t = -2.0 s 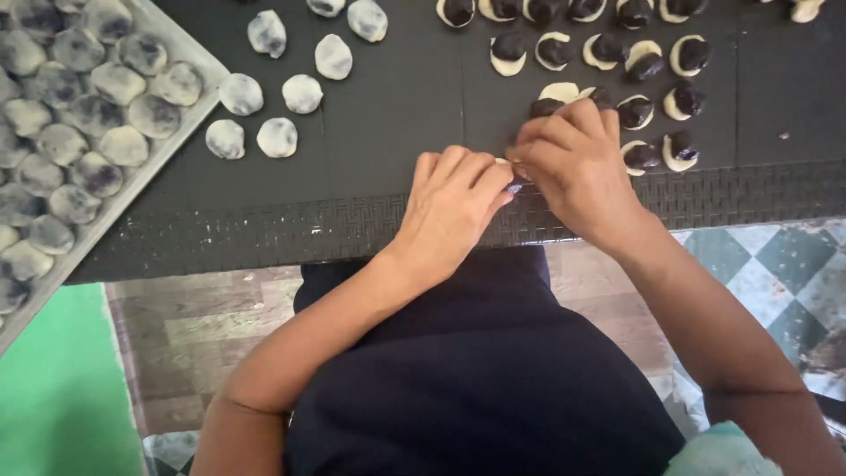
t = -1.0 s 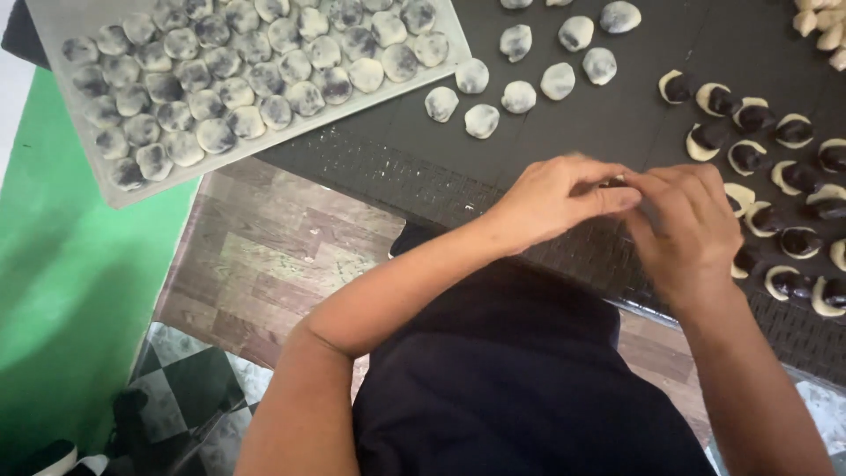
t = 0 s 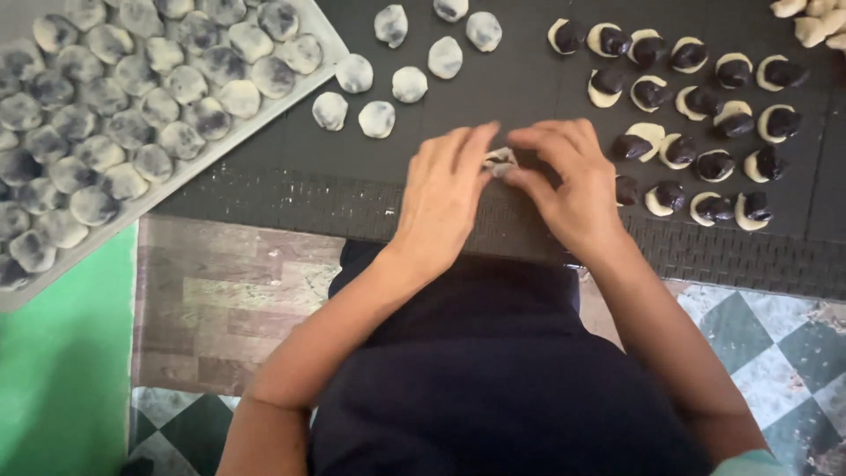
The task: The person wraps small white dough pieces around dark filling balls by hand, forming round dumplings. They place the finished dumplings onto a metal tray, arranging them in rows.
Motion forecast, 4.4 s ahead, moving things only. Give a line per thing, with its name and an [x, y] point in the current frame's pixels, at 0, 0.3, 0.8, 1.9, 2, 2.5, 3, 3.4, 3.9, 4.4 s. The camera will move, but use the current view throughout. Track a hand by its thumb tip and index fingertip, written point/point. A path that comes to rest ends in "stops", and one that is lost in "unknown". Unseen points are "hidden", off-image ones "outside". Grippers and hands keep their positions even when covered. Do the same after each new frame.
white dumpling with dark filling: [498, 163] [507, 166] hidden [436, 106] stops
white dumpling with dark filling: [624, 190] [624, 190] [624, 190] [674, 186] [661, 180] [629, 211] [612, 203] [622, 184] [617, 178] [569, 184]
left hand: [487, 169]/[493, 125] [498, 178]/[504, 154] [431, 147]/[421, 88] [668, 193]/[663, 183] [658, 200]/[654, 190] [625, 208]/[631, 185] [598, 202]/[605, 193] [637, 189]/[622, 205] [604, 166]/[613, 160] [559, 173]/[590, 105]
right hand: [508, 171]/[514, 143] [498, 165]/[509, 156] [440, 131]/[436, 56] [675, 162]/[664, 158] [657, 170]/[655, 164] [634, 216]/[641, 200] [611, 207]/[618, 197] [608, 192]/[625, 175] [634, 179]/[626, 167] [547, 197]/[568, 170]

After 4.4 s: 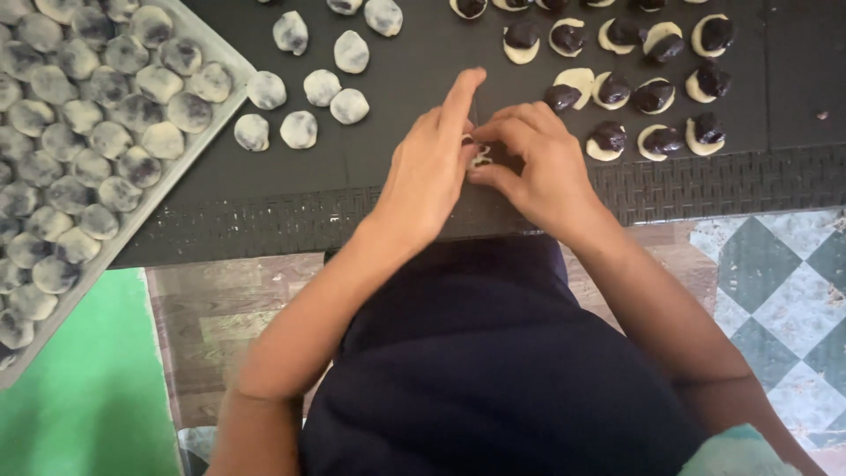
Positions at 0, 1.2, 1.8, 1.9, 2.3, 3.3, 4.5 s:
white dumpling with dark filling: [478, 155] [457, 168] [444, 169] [442, 170] [452, 166] [385, 81] [385, 81]
white dumpling with dark filling: [568, 91] [568, 91] [568, 91] [568, 91] [568, 91] [575, 91] [496, 120]
left hand: [472, 145]/[477, 69] [453, 175]/[460, 159] [371, 157]/[360, 130] [368, 162]/[360, 134] [309, 145]/[312, 122] [563, 83]/[558, 81] [491, 101]/[501, 104]
right hand: [469, 172]/[480, 140] [457, 164]/[464, 156] [390, 140]/[380, 67] [400, 142]/[390, 63] [455, 166]/[463, 157] [578, 91]/[570, 86] [498, 147]/[499, 111]

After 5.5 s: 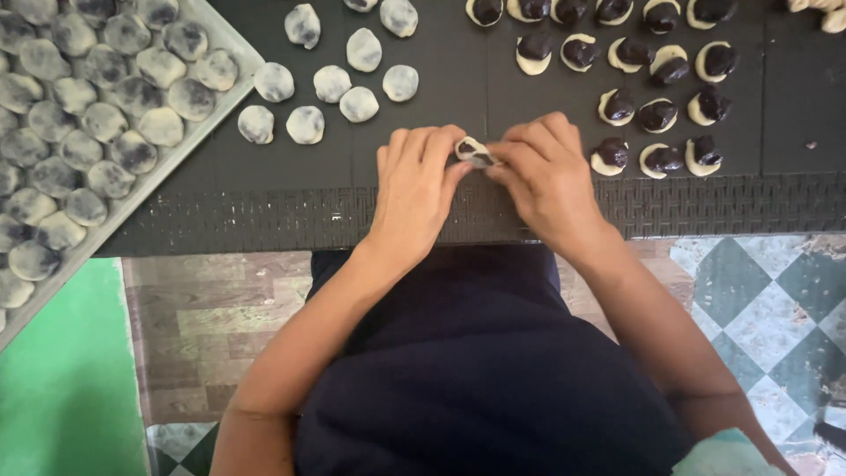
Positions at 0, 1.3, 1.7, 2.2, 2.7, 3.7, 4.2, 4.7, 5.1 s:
white dumpling with dark filling: [400, 83] [400, 83] [401, 76] [224, 141] outside outside outside stops
white dumpling with dark filling: [473, 153] [488, 157] [472, 162] [291, 138] outside outside outside outside hidden
left hand: [470, 168]/[464, 137] [499, 169]/[494, 131] [408, 100]/[402, 59] [207, 157]/[201, 153] outside outside outside outside outside
right hand: [486, 165]/[490, 149] [491, 59]/outside [477, 167]/[472, 140] [303, 144]/[289, 129] outside outside outside outside outside

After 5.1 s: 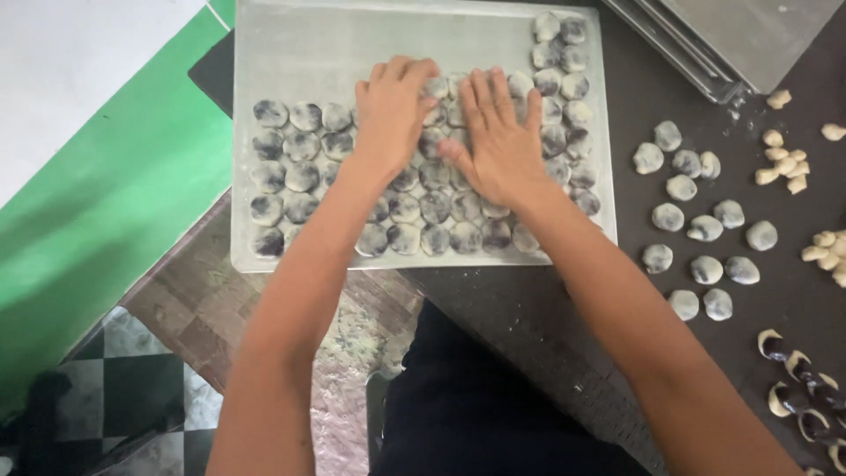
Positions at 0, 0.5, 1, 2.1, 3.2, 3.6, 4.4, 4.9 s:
round floury dumpling: [616, 273] [616, 273] [616, 273] [473, 49] [491, 57] stops
round floury dumpling: [657, 258] [657, 258] hidden [516, 42] hidden hidden hidden hidden
round floury dumpling: [648, 159] [648, 159] [648, 159] [648, 159] [648, 159] [648, 159] [533, 27] [495, 26]
round floury dumpling: [668, 135] [668, 135] [668, 135] [668, 135] [668, 135] [668, 135] [567, 35] [516, 24]
left hand: [430, 96]/[437, 76] [401, 70]/[416, 52] [605, 255]/[618, 239] [475, 46]/[481, 26] [479, 56]/[498, 19] [547, 69]/[560, 50] [537, 21]/outside [488, 36]/[499, 11]
right hand: [435, 140]/[463, 79] [395, 147]/[430, 75] [660, 219]/[652, 219] [520, 32]/[514, 14] [489, 92]/[520, 36] [559, 97]/[574, 48] [554, 46]/[561, 32] [511, 34]/[506, 9]

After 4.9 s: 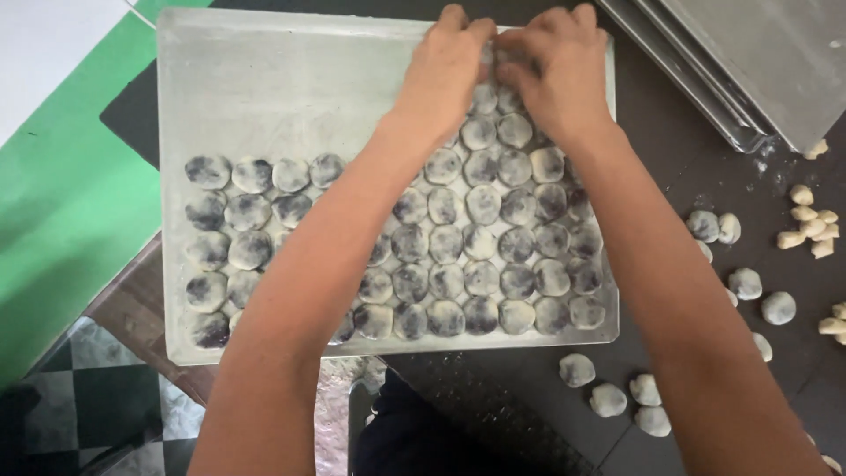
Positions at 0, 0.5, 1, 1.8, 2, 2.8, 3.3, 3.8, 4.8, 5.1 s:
round floury dumpling: [576, 370] [576, 370] [576, 370] [576, 370] [576, 370] [406, 133] [408, 91] [394, 95] stops
round floury dumpling: [608, 401] [608, 401] [608, 401] [608, 401] [608, 401] [527, 153] [430, 93] hidden hidden hidden
round floury dumpling: [679, 285] [679, 285] [679, 285] [679, 285] [679, 285] [679, 285] [679, 285] [679, 285] [707, 300] [426, 78]
round floury dumpling: [718, 298] [718, 298] [718, 298] [718, 298] [718, 298] [718, 298] [718, 298] [718, 298] [754, 302] [539, 99]
left hand: [476, 71]/[489, 43] [493, 33]/[502, 15] [461, 177]/[484, 152] [463, 440]/[478, 428] [558, 436]/[573, 420] [417, 145]/[415, 141] [407, 96]/[413, 79] [387, 70]/[394, 49] [694, 307]/[710, 301] [438, 91]/[441, 84]
right hand: [503, 71]/[498, 41] [463, 99]/[509, 29] [516, 121]/[556, 45] [433, 135]/[477, 61] unknown

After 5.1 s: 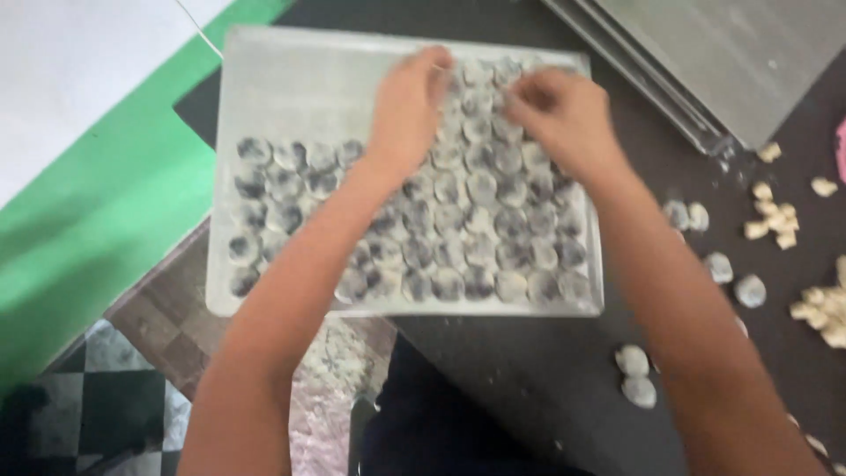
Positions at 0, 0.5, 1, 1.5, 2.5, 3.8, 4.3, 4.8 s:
round floury dumpling: [442, 79] [422, 64] [421, 65] [416, 66] [416, 66] [416, 66] [416, 66] hidden
round floury dumpling: [531, 95] [448, 60] [442, 65] hidden hidden [408, 75] [408, 75] hidden
round floury dumpling: [677, 214] [677, 214] [677, 214] [677, 214] [699, 223] [340, 130] [329, 137] hidden
round floury dumpling: [698, 217] [698, 217] [698, 217] [698, 217] [733, 231] [385, 122] hidden hidden
left hand: [452, 85]/[454, 80] [422, 66]/[422, 49] [420, 64]/[413, 46] [400, 61]/[413, 31] [686, 222]/[685, 211] [357, 123]/[356, 114] [340, 112]/[348, 88] [347, 145]/[347, 111]
right hand: [510, 105]/[515, 104] [454, 50]/[449, 40] [443, 66]/[428, 50] [396, 98]/[434, 41] [698, 232]/[715, 222] [372, 122]/[356, 104] [307, 179]/[357, 114] [335, 177]/[364, 118]

